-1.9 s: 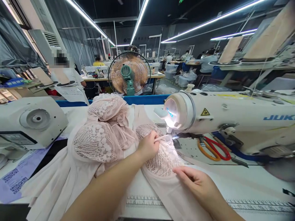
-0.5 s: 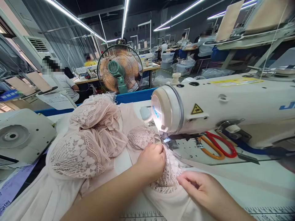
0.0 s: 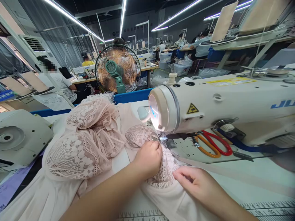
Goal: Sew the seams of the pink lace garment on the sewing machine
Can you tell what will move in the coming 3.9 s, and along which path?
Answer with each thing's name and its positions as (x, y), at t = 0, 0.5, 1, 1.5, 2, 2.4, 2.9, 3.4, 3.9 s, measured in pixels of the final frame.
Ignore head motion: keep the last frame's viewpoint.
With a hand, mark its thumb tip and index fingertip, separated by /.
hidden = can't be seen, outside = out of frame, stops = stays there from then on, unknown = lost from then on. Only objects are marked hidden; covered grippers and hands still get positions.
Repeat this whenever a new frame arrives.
pink lace bra: (154, 157) (151, 154) (149, 151) (147, 142) (147, 136) (145, 132) (144, 131) (143, 127) (140, 123)
left hand: (158, 157)/(159, 151) (153, 151)/(158, 145) (161, 167)/(158, 156) (156, 165)/(149, 140) (150, 155)/(146, 134) (148, 147)/(144, 129) (172, 189)/(167, 158) (171, 180)/(168, 162) (167, 174)/(170, 170)
right hand: (174, 171)/(188, 183) (171, 167)/(181, 181) (177, 176)/(170, 165) (170, 163)/(165, 151) (170, 164)/(165, 152) (170, 164)/(165, 154) (184, 187)/(177, 183) (190, 191)/(183, 187) (183, 178)/(174, 170)

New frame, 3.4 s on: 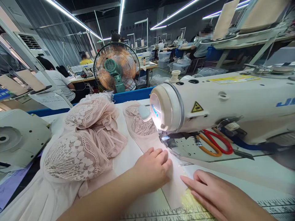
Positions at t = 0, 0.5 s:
left hand: (173, 180)/(169, 161) (169, 173)/(171, 169)
right hand: (192, 191)/(185, 187) (185, 177)/(175, 169)

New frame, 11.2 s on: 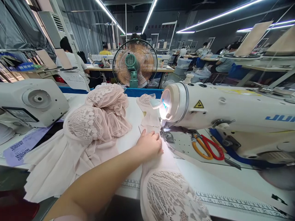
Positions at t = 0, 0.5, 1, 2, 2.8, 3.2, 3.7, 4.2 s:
pink lace bra: (167, 190) (165, 188) (159, 175) (151, 162) (148, 162) (147, 165) (146, 164) (146, 155)
left hand: (163, 151)/(159, 144) (176, 162)/(166, 161) (175, 161)/(163, 157) (171, 156)/(158, 142) (157, 166)/(156, 162) (162, 170)/(159, 158) (155, 157)/(158, 160) (157, 149)/(158, 149)

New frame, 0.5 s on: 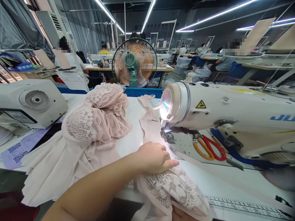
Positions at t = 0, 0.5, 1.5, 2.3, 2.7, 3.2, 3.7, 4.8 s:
pink lace bra: (166, 190) (160, 177) (152, 164) (148, 164) (147, 166) (147, 166) (146, 156) (146, 149)
left hand: (177, 163)/(166, 163) (176, 162)/(164, 158) (172, 157)/(158, 142) (157, 167)/(156, 163) (163, 172)/(159, 159) (156, 158)/(158, 162) (157, 150)/(158, 150) (156, 141)/(158, 141)

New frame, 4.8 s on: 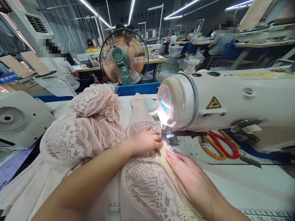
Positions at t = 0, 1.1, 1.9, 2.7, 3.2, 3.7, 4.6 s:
pink lace bra: (147, 157) (149, 159) (151, 157) (152, 156) (153, 155) (150, 151) (148, 139)
left hand: (157, 146)/(160, 145) (161, 147)/(153, 152) (150, 140)/(151, 140) (156, 153)/(161, 146) (157, 149)/(160, 145) (156, 147)/(160, 146) (156, 163)/(151, 133)
right hand: (179, 170)/(167, 156) (180, 169)/(173, 149) (172, 179)/(174, 185) (174, 172)/(168, 160) (173, 167)/(167, 158) (171, 160)/(167, 150) (176, 162)/(167, 152)

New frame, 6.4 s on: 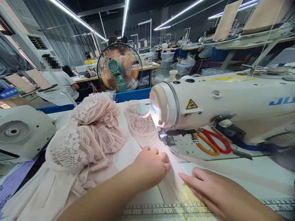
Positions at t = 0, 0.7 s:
pink lace bra: (143, 127) (140, 121)

